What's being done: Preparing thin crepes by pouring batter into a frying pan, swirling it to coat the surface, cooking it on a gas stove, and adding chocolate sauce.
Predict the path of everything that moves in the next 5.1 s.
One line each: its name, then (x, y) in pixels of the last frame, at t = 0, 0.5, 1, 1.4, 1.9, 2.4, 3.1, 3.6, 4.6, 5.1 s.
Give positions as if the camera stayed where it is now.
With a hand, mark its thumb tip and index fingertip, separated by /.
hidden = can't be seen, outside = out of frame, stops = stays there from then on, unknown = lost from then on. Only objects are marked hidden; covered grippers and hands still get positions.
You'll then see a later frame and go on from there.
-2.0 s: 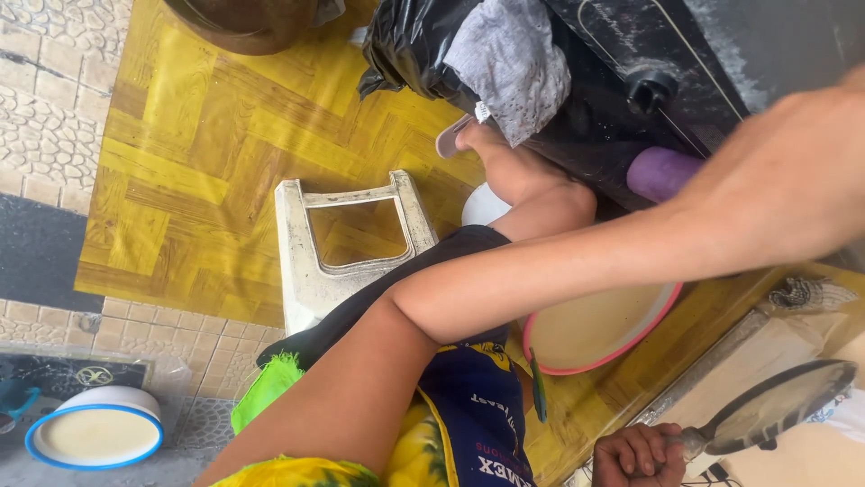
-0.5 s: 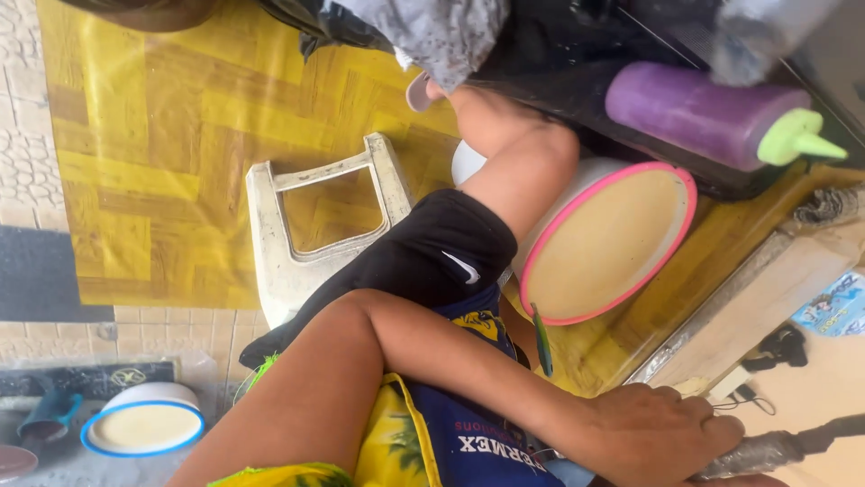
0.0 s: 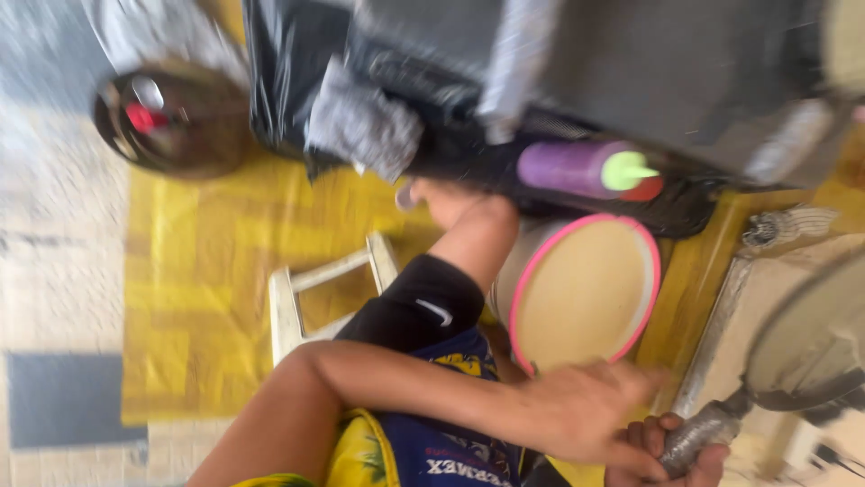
black frying pan with wrapped handle: (811, 331) (817, 390) (801, 357) (846, 290) outside outside hidden hidden (508, 48) (508, 48)
black frying pan with wrapped handle: (520, 54) (520, 54) outside outside hidden outside outside outside (774, 236) (600, 131)
purple squeeze bottle with green nozzle: (578, 169) (578, 169) (578, 169) (578, 169) (578, 169) (578, 169) (578, 169) (578, 169) (593, 182) (601, 188)
left hand: (661, 468)/(659, 384) (564, 139)/(485, 48) (545, 83)/(521, 95) (590, 22)/(545, 67) (264, 138)/(292, 247) (517, 325)/(482, 312) outside outside (660, 443)/(663, 410) (465, 331)/(447, 332)
right hand: (724, 454)/(671, 429) (692, 459)/(655, 439) (691, 435)/(654, 419) (712, 403)/(670, 389) (568, 41)/(522, 83) (546, 69)/(515, 61) outside outside (598, 337)/(610, 341) (548, 196)/(576, 194)

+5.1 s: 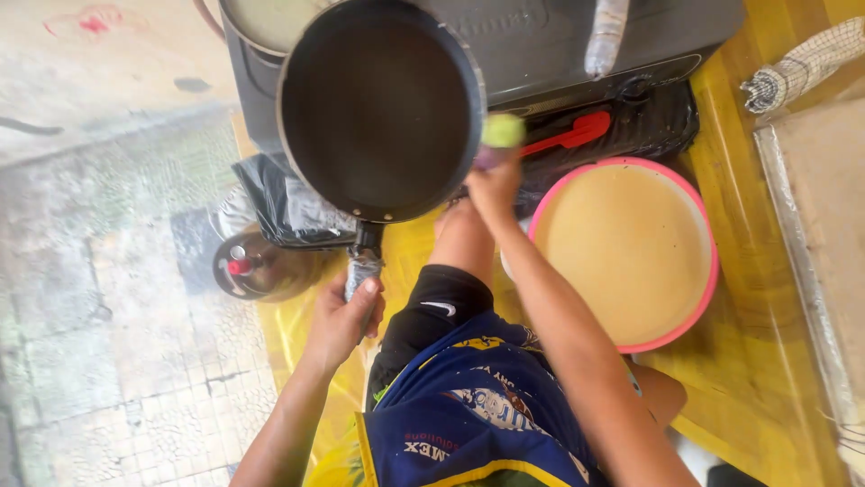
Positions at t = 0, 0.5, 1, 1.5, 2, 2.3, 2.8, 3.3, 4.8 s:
black frying pan with wrapped handle: (381, 111) (615, 274) (654, 298) (483, 119) (412, 87) (544, 115) (754, 316) (694, 226) (687, 224)
purple squeeze bottle with green nozzle: (496, 142) (659, 332) (724, 410) (628, 161) (554, 158) (514, 156) (454, 154) stops
metal ladle with green handle: (623, 372) (623, 372) (623, 372) (623, 372) (623, 372) (623, 372) (623, 372) (624, 357) (755, 297)
left hand: (380, 282)/(380, 291) (529, 334)/(502, 346) (558, 348)/(532, 357) (394, 259)/(398, 284) (352, 249)/(374, 276) (464, 261)/(462, 285) (614, 375)/(593, 389) (591, 315)/(569, 336) (606, 257)/(581, 275)
right hand: (462, 170)/(481, 157) (650, 353)/(675, 331) (694, 407)/(733, 387) (582, 188)/(638, 153) (425, 175)/(468, 132) (650, 198)/(617, 202) outside (623, 362)/(635, 365) (806, 417)/(824, 379)

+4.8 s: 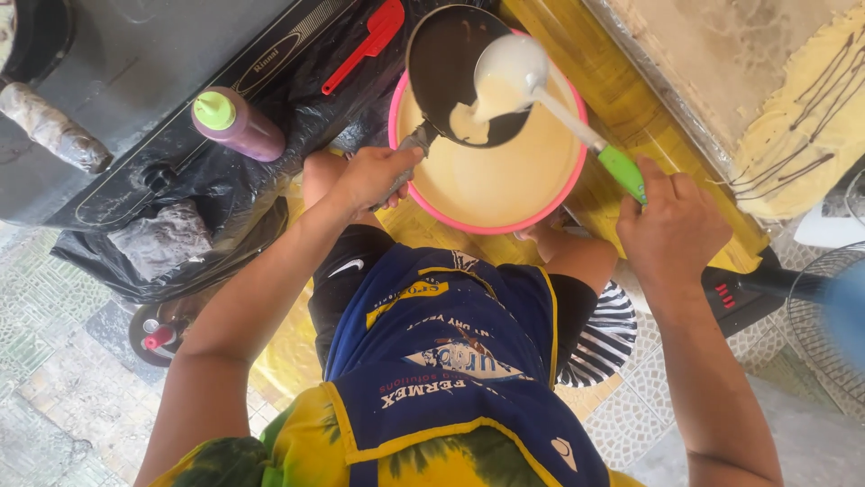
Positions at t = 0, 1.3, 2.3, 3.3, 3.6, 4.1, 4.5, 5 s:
black frying pan with wrapped handle: (469, 77) (528, 111) (497, 93) (518, 103) (479, 84) (458, 117) outside outside
metal ladle with green handle: (561, 115) (574, 106) (622, 130) (538, 226) (529, 225) (547, 233) stops
left hand: (420, 150)/(410, 180) (460, 180)/(444, 200) (434, 175)/(418, 192) (423, 175)/(394, 176) (418, 180)/(393, 183) (436, 188)/(426, 221) outside/(357, 19) outside
right hand: (649, 200)/(644, 158) (620, 183)/(637, 157) (651, 203)/(668, 186) (548, 241)/(556, 239) (537, 232)/(538, 233) outside outside (663, 80)/(615, 50)

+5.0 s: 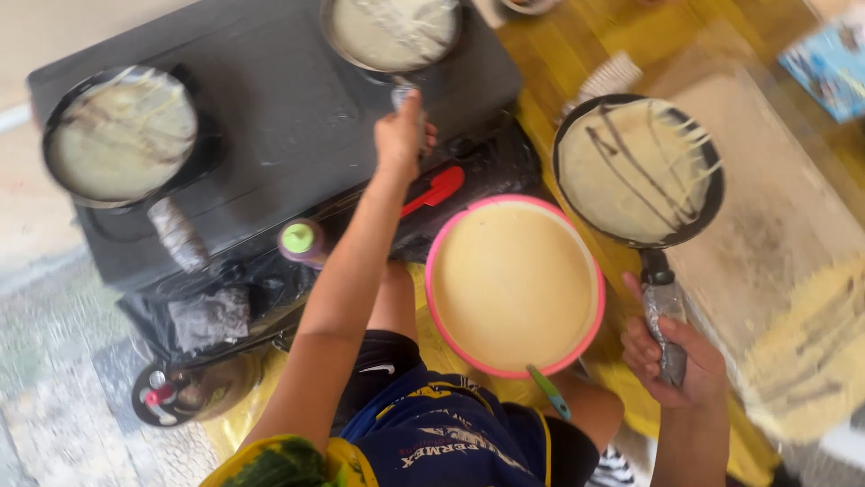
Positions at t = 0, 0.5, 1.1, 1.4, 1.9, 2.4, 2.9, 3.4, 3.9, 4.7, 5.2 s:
black frying pan with wrapped handle: (392, 22) (453, 47) (441, 107) (441, 107) (441, 107) (441, 107) (441, 107) (441, 107) (441, 107) (441, 107) hidden
black frying pan with wrapped handle: (638, 170) outside outside outside (266, 168) (208, 244) (480, 321) (503, 313) (174, 199) (453, 258) (497, 258)
purple squeeze bottle with green nozzle: (304, 242) (304, 242) (304, 242) (304, 242) (332, 239) (362, 236) (542, 356) (581, 443) (373, 234) (322, 247) (322, 247)
metal ladle with green handle: (547, 391) (547, 391) (547, 391) (547, 391) (547, 391) (547, 391) (547, 391) (547, 391) (543, 386) (537, 377) (611, 356)
left hand: (414, 92)/(426, 118) (433, 106)/(442, 115) (430, 270)/(437, 302) (530, 320)/(537, 313) (355, 362)/(348, 335) (241, 408)/(242, 410) (418, 404)/(412, 412) (435, 396)/(424, 406) (239, 366)/(242, 372) (402, 363)/(391, 384) (434, 340)/(409, 353)
right hand: (662, 323)/(626, 282) (763, 436)/(763, 427) (815, 442)/outside (810, 374)/(799, 379) (399, 301)/(393, 304) (333, 247)/(366, 226) (502, 371)/(544, 341) (537, 420)/(566, 384) (352, 268)/(378, 221) (540, 390)/(549, 390) (631, 388)/(632, 390)

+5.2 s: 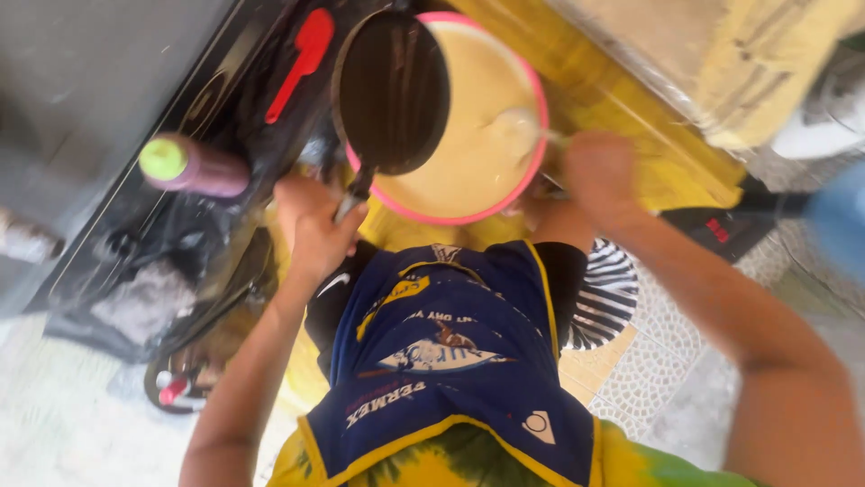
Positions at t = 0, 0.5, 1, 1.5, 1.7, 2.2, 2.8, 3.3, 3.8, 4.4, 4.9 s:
black frying pan with wrapped handle: (392, 92) (405, 98) (370, 79) (378, 58) (395, 29) (456, 129) (494, 101) (472, 82) (423, 99) (447, 80) (415, 125)
metal ladle with green handle: (543, 135) (530, 144) (498, 77) (488, 76) (493, 101) (506, 112) (566, 70) (563, 132) (545, 133) (513, 186) (503, 214)
left hand: (367, 210)/(351, 236) (365, 169)/(354, 197) (346, 160)/(352, 195) (385, 198)/(393, 213) (387, 171)/(395, 190) (411, 190)/(399, 221) (435, 227)/(431, 245) (419, 215)/(415, 231) (384, 191)/(365, 213) (364, 184)/(336, 182) (394, 208)/(395, 220)
right hand: (579, 163)/(580, 165) (608, 177)/(600, 151) (594, 142)/(584, 99) (612, 152)/(591, 109) (620, 185)/(594, 137) (588, 174)/(588, 141) (656, 172)/(648, 119) (676, 216)/(656, 169) (604, 195)/(614, 170) (543, 231)/(551, 197) (509, 229)/(516, 219)

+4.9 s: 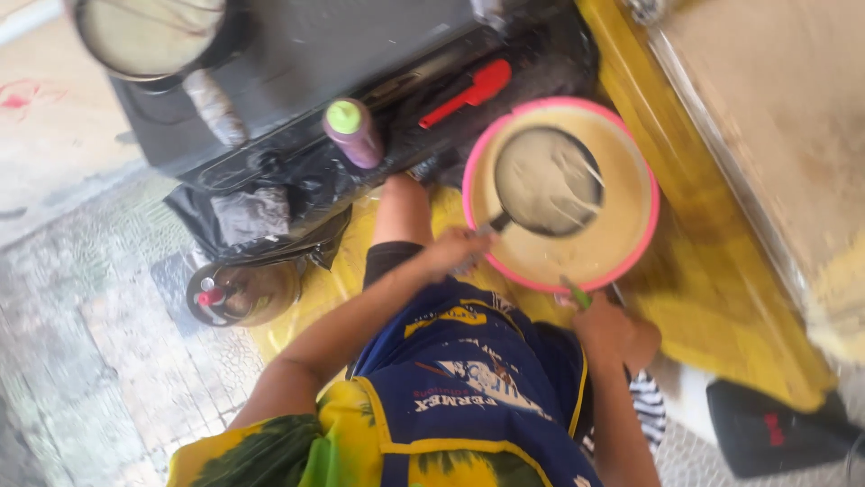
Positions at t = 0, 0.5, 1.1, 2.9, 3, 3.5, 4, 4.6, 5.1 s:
black frying pan with wrapped handle: (149, 24) (149, 24) (163, 10) outside outside (624, 54) (155, 98) (467, 171) (529, 200)
black frying pan with wrapped handle: (547, 181) (491, 20) outside hidden hidden hidden hidden (187, 131) (187, 131)
purple squeeze bottle with green nozzle: (353, 133) (353, 133) (353, 133) (353, 133) (353, 133) (353, 133) (353, 133) (530, 254) (627, 253)
left hand: (493, 239)/(486, 250) (406, 215)/(409, 217) (84, 257)/(106, 268) unknown
right hand: (580, 309)/(589, 304) (494, 254)/(503, 244) (188, 80)/(191, 101) outside outside (679, 230)/(619, 240) (347, 173)/(394, 102) (480, 270)/(508, 212) (568, 261)/(617, 237)

